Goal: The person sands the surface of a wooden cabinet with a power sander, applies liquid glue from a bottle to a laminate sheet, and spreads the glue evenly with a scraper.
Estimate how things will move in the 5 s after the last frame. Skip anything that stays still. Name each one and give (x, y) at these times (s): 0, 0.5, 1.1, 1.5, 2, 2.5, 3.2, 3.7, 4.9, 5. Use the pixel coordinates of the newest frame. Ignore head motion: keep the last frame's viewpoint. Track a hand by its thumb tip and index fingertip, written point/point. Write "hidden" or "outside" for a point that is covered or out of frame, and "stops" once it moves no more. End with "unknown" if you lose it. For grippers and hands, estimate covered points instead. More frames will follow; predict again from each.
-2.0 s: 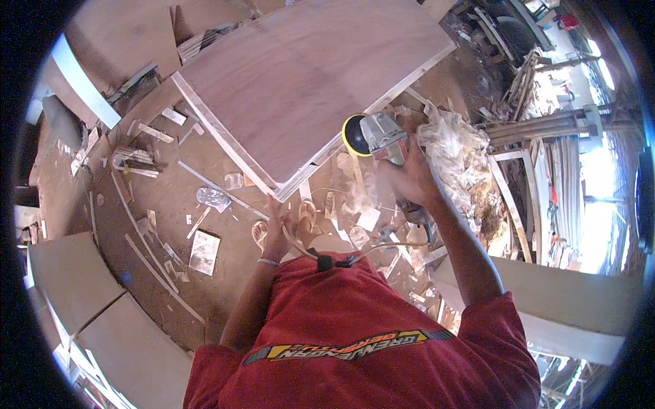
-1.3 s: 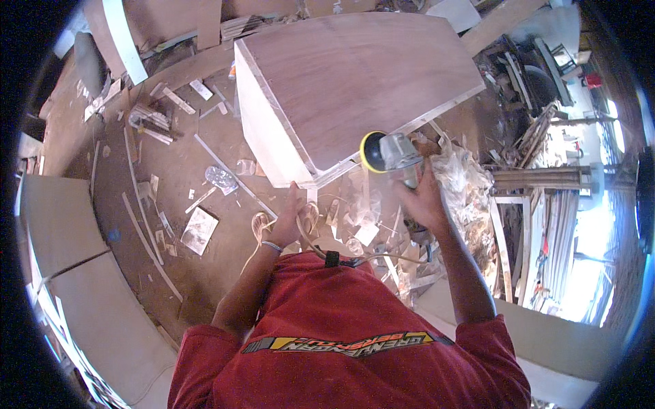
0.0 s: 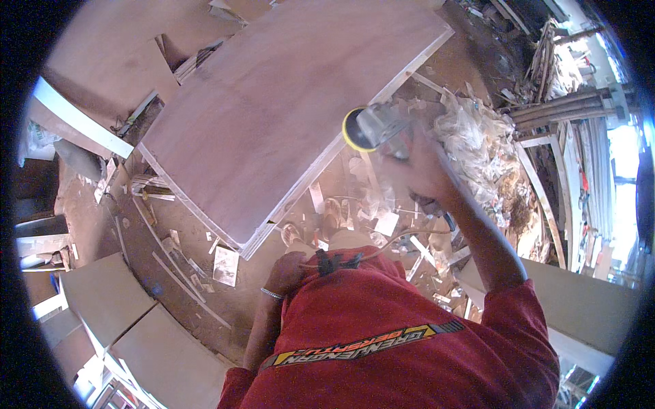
grey power sander with yellow-rimmed disc: (391, 134) (357, 178) (444, 71) (401, 114) (450, 66) (469, 35) (468, 36) (439, 48) (199, 178) (192, 169)
left hand: (307, 263)/(305, 262) (305, 258)/(306, 251) (352, 213)/(345, 212) (355, 214)/(349, 213) (380, 181)/(368, 183) (402, 157)/(396, 150) (386, 135)/(376, 112) (377, 149)/(371, 134) (329, 252)/(314, 247) (301, 238)/(275, 250)
right hand: (386, 155)/(410, 110) (359, 206)/(375, 161) (438, 81)/(451, 67) (406, 134)/(411, 103) (450, 78)/(457, 61) (467, 39)/(474, 34) (467, 41)/(475, 33) (445, 59)/(443, 38) (217, 188)/(186, 156) (205, 180)/(178, 147)

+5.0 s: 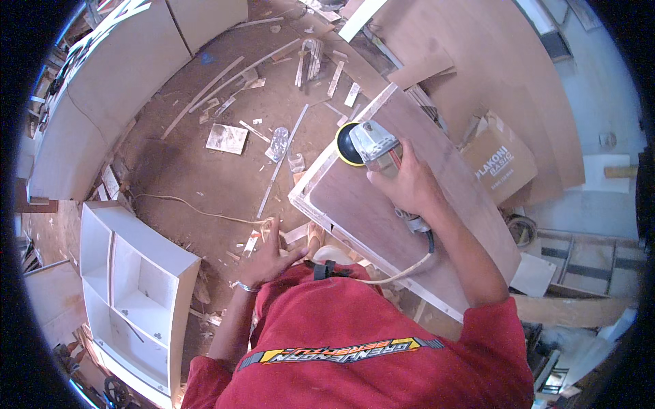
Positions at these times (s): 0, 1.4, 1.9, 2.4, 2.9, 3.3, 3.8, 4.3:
grey power sander with yellow-rimmed disc: (384, 158) (379, 139) (437, 146) (469, 253) (341, 223) (372, 277) (447, 339) (485, 333)
left hand: (305, 252)/(282, 221) (320, 224)/(294, 198) (315, 213)/(297, 193) (299, 203)/(295, 197) (172, 187)/(194, 179) (185, 136)/(207, 130) (412, 267)/(422, 249) (424, 300)/(435, 275)
right hand: (376, 174)/(403, 144) (372, 157)/(400, 130) (431, 145)/(463, 141) (465, 248)/(484, 247) (330, 243)/(368, 214) (355, 290)/(397, 275) (440, 339)/(452, 343) (484, 331)/(488, 337)

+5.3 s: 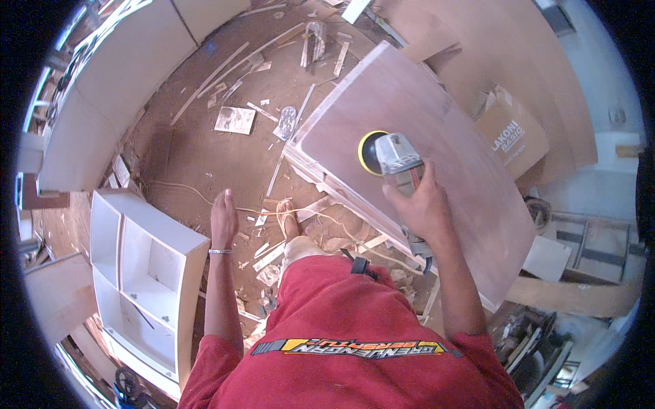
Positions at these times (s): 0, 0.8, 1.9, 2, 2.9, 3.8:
grey power sander with yellow-rimmed disc: (404, 174) (334, 165) (352, 157) (346, 153) (402, 230) (476, 320)
left hand: (227, 193)/(226, 193) (221, 217)/(228, 225) (227, 210)/(235, 219) (227, 213)/(235, 221) (235, 204)/(237, 213) (338, 266)/(341, 259)
right hand: (393, 190)/(427, 164) (323, 183)/(361, 148) (335, 174)/(375, 148) (331, 172)/(370, 145) (387, 242)/(426, 225) (479, 314)/(481, 311)

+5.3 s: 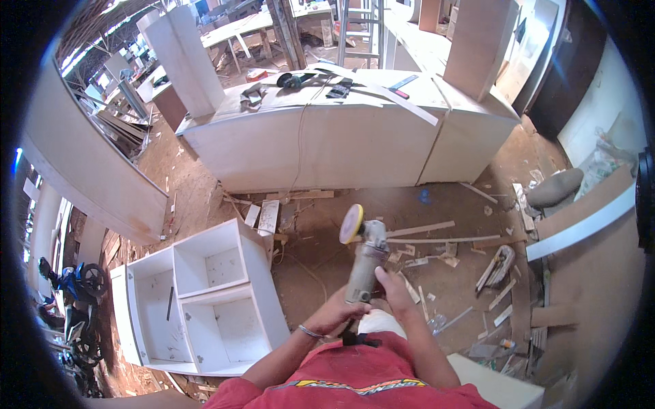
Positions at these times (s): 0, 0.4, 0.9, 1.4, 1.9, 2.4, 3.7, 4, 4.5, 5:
grey power sander with yellow-rimmed disc: (365, 264) (305, 131) (305, 92) (394, 74) (414, 88) (427, 83) hidden hidden hidden hidden
left hand: (370, 305)/(369, 295) (322, 158)/(311, 157) (299, 108)/(293, 104) (391, 87)/(385, 89) (410, 102)/(401, 98) (427, 95)/(420, 87) (512, 97)/(509, 97) (507, 115)/(505, 118) (486, 74)/(486, 76) (475, 68)/(479, 70)
right hand: (377, 270)/(367, 273) (421, 226)/(423, 229) (423, 250)/(421, 257) (401, 199)/(399, 206) (349, 266)/(342, 269) (423, 290)/(422, 291) (555, 179)/(554, 182) (531, 104)/(531, 106) (497, 71)/(497, 73) (451, 21)/(449, 19)

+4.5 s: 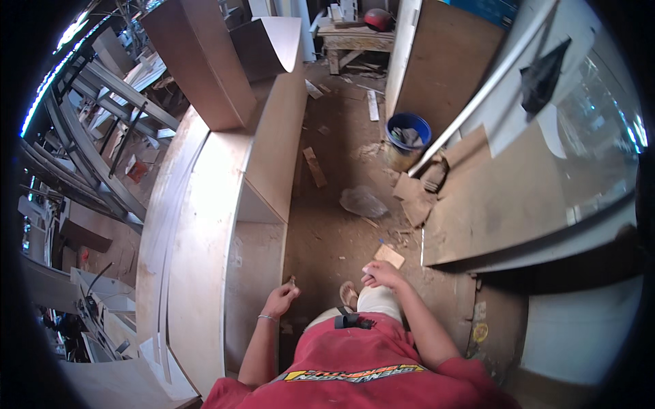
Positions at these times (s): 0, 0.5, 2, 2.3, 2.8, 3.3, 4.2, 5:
dark grey textured laminate sheet: (270, 45) (270, 45) hidden (181, 181) outside hidden hidden hidden
left hand: (297, 295)/(298, 299) (278, 269)/(286, 277) (331, 296)/(338, 297) (318, 342)/(323, 336) outside unknown
right hand: (366, 267)/(365, 271) (284, 70)/(294, 55) unknown

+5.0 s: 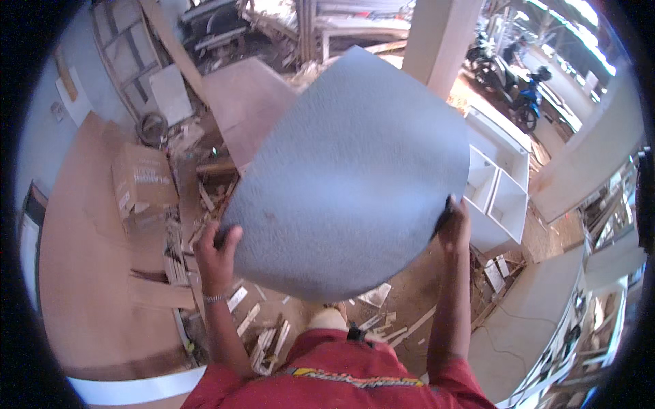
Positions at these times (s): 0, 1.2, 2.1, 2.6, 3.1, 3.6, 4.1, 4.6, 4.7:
dark grey textured laminate sheet: (346, 184) (289, 74) (330, 99) hidden hidden hidden hidden hidden hidden
left hand: (238, 226)/(227, 231) (265, 135)/(243, 135) (344, 97)/(332, 87) (470, 177)/(465, 175) (519, 218)/(518, 222) (553, 236)/(551, 237) (590, 235)/(590, 238) (600, 255)/(600, 260) (602, 260)/(602, 266)
right hand: (455, 198)/(450, 187) (309, 102)/(313, 108) (443, 201)/(443, 202) (510, 237)/(505, 244) (500, 305)/(496, 309) (520, 302)/(517, 303) (544, 285)/(541, 285) (548, 258)/(546, 257) (548, 250)/(546, 249)

